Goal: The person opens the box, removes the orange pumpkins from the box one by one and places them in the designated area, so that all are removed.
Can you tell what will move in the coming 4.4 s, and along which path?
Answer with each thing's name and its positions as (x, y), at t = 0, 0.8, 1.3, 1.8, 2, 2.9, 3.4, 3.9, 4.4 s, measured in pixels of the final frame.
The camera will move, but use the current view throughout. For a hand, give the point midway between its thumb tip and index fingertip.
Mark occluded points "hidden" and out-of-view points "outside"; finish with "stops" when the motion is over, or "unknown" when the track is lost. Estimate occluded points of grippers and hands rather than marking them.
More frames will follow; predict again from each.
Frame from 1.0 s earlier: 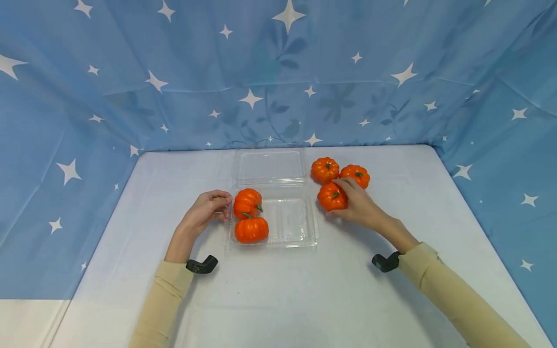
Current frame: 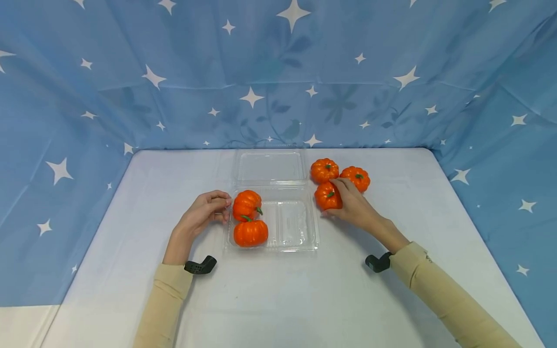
right hand: (331, 197) (329, 196) (314, 188) (295, 184) (284, 187) (258, 198) (253, 202) (252, 204) (247, 200)

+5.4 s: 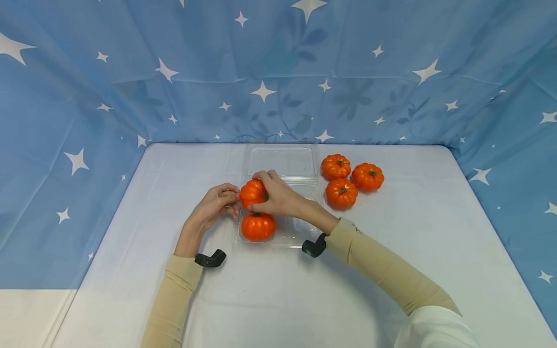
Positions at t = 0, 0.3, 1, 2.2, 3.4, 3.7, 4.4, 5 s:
small orange pumpkin: (254, 194) (256, 193) (261, 194) (288, 197) (339, 204) (353, 208) (377, 209) (375, 207)
right hand: (254, 194) (256, 192) (260, 194) (289, 194) (339, 202) (354, 205) (383, 203) (380, 201)

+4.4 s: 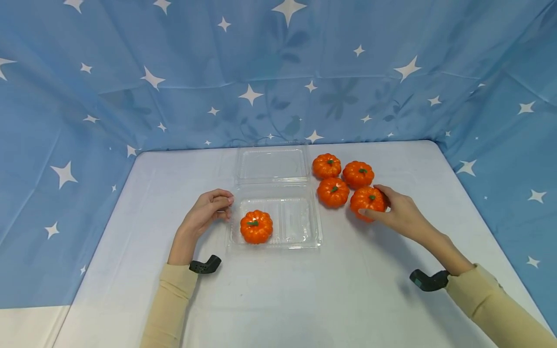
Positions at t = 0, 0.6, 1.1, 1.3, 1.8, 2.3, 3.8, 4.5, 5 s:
right hand: (374, 199) (371, 197) (370, 196) (369, 195) (369, 192) (366, 188) (303, 196) (280, 206) (266, 217)

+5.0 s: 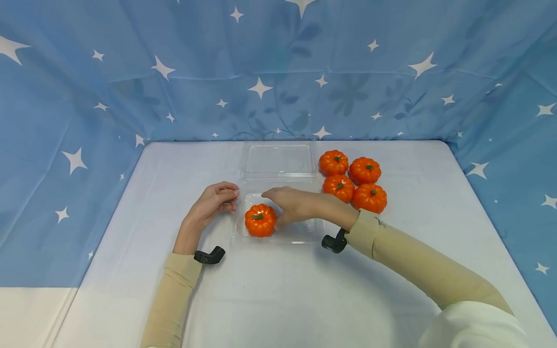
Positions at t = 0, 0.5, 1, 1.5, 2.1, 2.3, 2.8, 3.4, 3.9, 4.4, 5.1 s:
small orange pumpkin: (260, 220) (260, 221) (260, 221) (260, 221) (262, 219) (265, 218) (277, 215) (296, 210) (318, 210) (338, 208) (345, 216)
right hand: (272, 212) (265, 220) (263, 222) (264, 221) (268, 218) (270, 218) (283, 214) (304, 211) (328, 210) (349, 209) (355, 218)

